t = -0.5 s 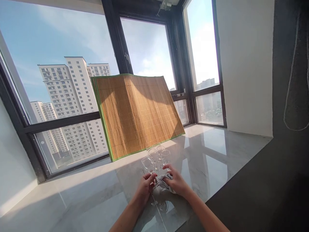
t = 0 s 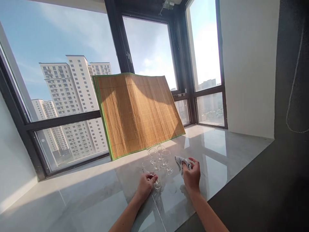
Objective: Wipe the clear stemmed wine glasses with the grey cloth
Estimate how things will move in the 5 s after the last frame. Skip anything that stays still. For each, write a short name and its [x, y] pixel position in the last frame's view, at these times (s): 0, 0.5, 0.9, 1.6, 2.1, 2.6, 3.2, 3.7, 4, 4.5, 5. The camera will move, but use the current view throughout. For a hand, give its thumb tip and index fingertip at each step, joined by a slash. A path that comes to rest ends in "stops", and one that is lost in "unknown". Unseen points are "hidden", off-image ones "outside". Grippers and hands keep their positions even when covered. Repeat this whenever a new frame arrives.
grey cloth: [182, 164] [180, 165] [180, 164] [180, 164] [180, 164] [180, 165] [178, 165] [180, 165] [179, 165] [176, 167] [175, 168]
clear stemmed wine glass: [149, 169] [157, 173] [155, 175] [160, 173] [147, 168] [121, 168] stops
clear stemmed wine glass: hidden hidden hidden hidden hidden [154, 161] [153, 161] [129, 172] [121, 173] [123, 175] [123, 175]
clear stemmed wine glass: hidden hidden hidden [168, 164] [168, 164] [168, 164] [168, 164] [168, 164] [168, 164] [168, 164] [160, 175]
left hand: [158, 175]/[157, 179] [160, 178]/[159, 176] [158, 180]/[158, 186] [165, 189]/[164, 175] [159, 185]/[154, 180] [134, 176]/[127, 174] [161, 181]/[159, 168] [137, 198]/[137, 184] [129, 190]/[127, 180] [165, 189]/[165, 175] [168, 205]/[170, 187]
right hand: [182, 160]/[187, 158] [180, 161]/[184, 159] [181, 162]/[185, 159] [181, 162]/[185, 159] [181, 162]/[185, 160] [181, 162]/[184, 160] [180, 163]/[183, 160] [180, 163]/[183, 160] [180, 163]/[183, 160] [177, 165]/[179, 160] [176, 166]/[176, 163]

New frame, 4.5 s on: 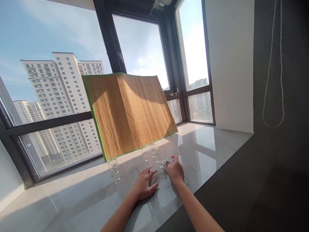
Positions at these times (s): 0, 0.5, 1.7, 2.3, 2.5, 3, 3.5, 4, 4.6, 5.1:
clear stemmed wine glass: [159, 164] [152, 172] [111, 181] stops
clear stemmed wine glass: hidden [154, 158] [153, 157] [128, 163] [127, 161] [125, 160] stops
clear stemmed wine glass: [145, 155] [145, 155] [145, 155] [145, 155] [145, 155] [145, 155] [145, 155] [146, 156] [125, 168] [124, 170]
left hand: [157, 185]/[158, 172] [160, 200]/[162, 183] [162, 168]/[161, 160] [139, 174]/[136, 170] [138, 172]/[134, 168] [136, 169]/[130, 167] [142, 173]/[139, 169] [153, 171]/[151, 163] [139, 181]/[130, 175] [156, 169]/[154, 159]

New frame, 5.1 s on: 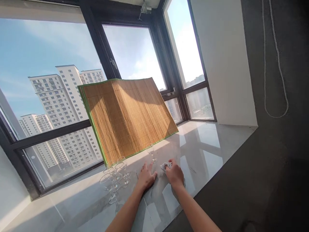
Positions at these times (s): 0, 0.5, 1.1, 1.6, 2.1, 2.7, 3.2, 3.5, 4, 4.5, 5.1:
grey cloth: [166, 166] [165, 167] [165, 168] [166, 169] [166, 166] [146, 170] [139, 178] [153, 165] [148, 176] [156, 167] [147, 179]
clear stemmed wine glass: [152, 155] [144, 168] [122, 182] [120, 184] [123, 176] [135, 167] [139, 173] [143, 172] [143, 176] [144, 169] [126, 169]
left hand: [156, 173]/[153, 163] [153, 191]/[153, 178] [132, 199]/[130, 193] [123, 196]/[124, 196] [129, 182]/[130, 184] [135, 175]/[135, 172] [134, 178]/[137, 177] [134, 179]/[138, 176] [134, 180]/[140, 176] [142, 177]/[144, 175] [137, 171]/[138, 178]
right hand: [168, 165]/[169, 162] [168, 165]/[169, 162] [167, 165]/[168, 163] [167, 166]/[168, 164] [169, 165]/[171, 158] [149, 170]/[148, 159] [143, 179]/[137, 170] [154, 165]/[155, 156] [148, 175]/[148, 165] [154, 162]/[159, 159] [146, 176]/[146, 166]

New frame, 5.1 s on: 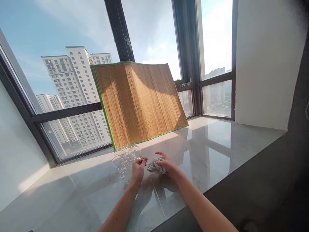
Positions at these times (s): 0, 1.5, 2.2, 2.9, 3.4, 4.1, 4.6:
grey cloth: [155, 166] [146, 162] [161, 150] [151, 158] [154, 157] [154, 155] [151, 160]
clear stemmed wine glass: [119, 168] [119, 167] [141, 158] [146, 158] [147, 160] [148, 159] [144, 155]
clear stemmed wine glass: [136, 154] [147, 150] [160, 143] stops
left hand: [147, 157]/[147, 164] [125, 168]/[119, 166] [142, 161]/[143, 158] [141, 164]/[141, 164] [138, 167]/[141, 162] [141, 164]/[143, 161] [146, 161]/[145, 157]
right hand: [156, 163]/[155, 154] [148, 157]/[151, 148] [162, 148]/[167, 143] [151, 154]/[152, 147] [152, 156]/[154, 149] [155, 151]/[156, 147] [150, 157]/[151, 150]

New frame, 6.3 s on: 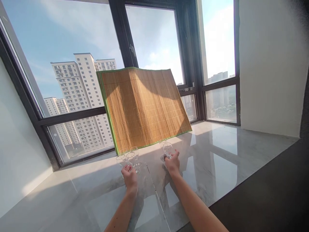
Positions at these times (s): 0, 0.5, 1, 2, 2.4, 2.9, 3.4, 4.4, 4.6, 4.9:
grey cloth: [167, 158] [165, 158] [167, 154] [164, 160] [165, 159] [165, 159] [156, 165] [156, 169] [154, 169] [156, 166]
clear stemmed wine glass: [132, 160] [133, 161] [140, 162] [139, 162] [139, 162] [140, 162] [146, 162] [150, 169] [149, 169] [151, 164]
left hand: [132, 168]/[128, 165] [137, 168]/[132, 164] [142, 169]/[141, 164] [143, 168]/[142, 164] [144, 168]/[142, 164] [144, 168]/[143, 164] [145, 168]/[145, 164] [139, 171]/[145, 166] [140, 171]/[145, 166] [143, 170]/[146, 167]
right hand: [166, 156]/[175, 148] [166, 155]/[172, 150] [166, 153]/[175, 146] [166, 156]/[176, 150] [166, 156]/[174, 151] [167, 156]/[174, 150] [157, 165]/[161, 153] [155, 165]/[158, 158] [154, 166]/[157, 158] [158, 159]/[161, 154]

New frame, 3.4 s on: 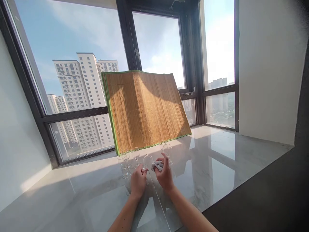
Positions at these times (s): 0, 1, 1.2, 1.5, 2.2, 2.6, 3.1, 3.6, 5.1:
grey cloth: [157, 166] [157, 170] [155, 171] [157, 167] [155, 172] [169, 159] [187, 158] [187, 159] [191, 161]
clear stemmed wine glass: [125, 170] [125, 170] [125, 170] [125, 170] [125, 170] [125, 170] [125, 170] [125, 170] [157, 163]
clear stemmed wine glass: [147, 163] [151, 170] [149, 171] [152, 166] [133, 162] [145, 164] [160, 173] [172, 165] [175, 161]
left hand: [146, 170]/[146, 165] [140, 172]/[146, 167] [141, 172]/[145, 167] [144, 171]/[147, 168] [141, 163]/[141, 162] [154, 169]/[152, 174] [163, 182]/[162, 179] [173, 192]/[176, 182] [157, 170]/[157, 169]
right hand: [158, 166]/[162, 154] [156, 167]/[159, 160] [156, 167]/[158, 160] [160, 161]/[162, 156] [155, 171]/[157, 162] [171, 157]/[174, 152] [189, 156]/[193, 152] [190, 157]/[193, 154] [193, 158]/[199, 158]

